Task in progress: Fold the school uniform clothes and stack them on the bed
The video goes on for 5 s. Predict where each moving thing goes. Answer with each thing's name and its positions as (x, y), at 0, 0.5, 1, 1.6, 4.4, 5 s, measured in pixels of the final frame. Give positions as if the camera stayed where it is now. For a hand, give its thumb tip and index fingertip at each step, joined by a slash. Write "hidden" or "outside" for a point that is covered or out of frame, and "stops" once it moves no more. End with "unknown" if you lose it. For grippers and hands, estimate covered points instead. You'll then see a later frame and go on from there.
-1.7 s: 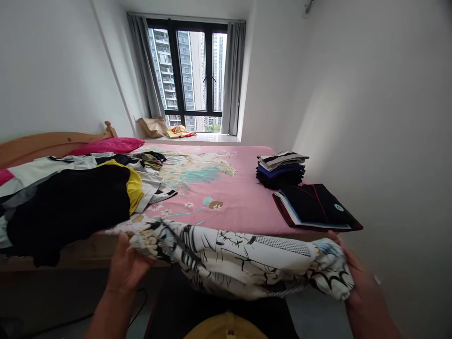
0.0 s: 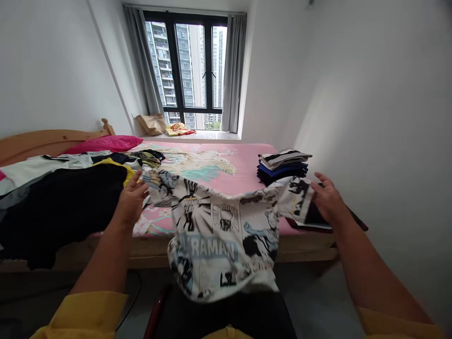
white comic-print Ultraman T-shirt: (223, 235) (225, 221) (225, 224) (227, 236) (254, 207) (314, 232)
left hand: (149, 183)/(144, 175) (187, 256)/(196, 242) (178, 244)/(180, 242) (179, 282)/(183, 266) (119, 196)/(127, 183) (243, 260)/(245, 265)
right hand: (309, 182)/(311, 174) (257, 254)/(254, 243) (262, 257)/(264, 258) (276, 272)/(278, 269) unknown

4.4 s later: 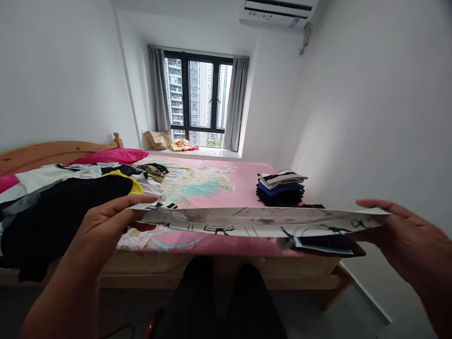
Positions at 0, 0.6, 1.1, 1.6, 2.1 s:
white comic-print Ultraman T-shirt: (254, 223) (308, 250) (249, 207) (223, 234) (226, 238)
left hand: (145, 206)/(149, 196) (243, 276)/(245, 282) (215, 238)/(216, 249) (186, 259)/(187, 264) (186, 268)/(182, 274)

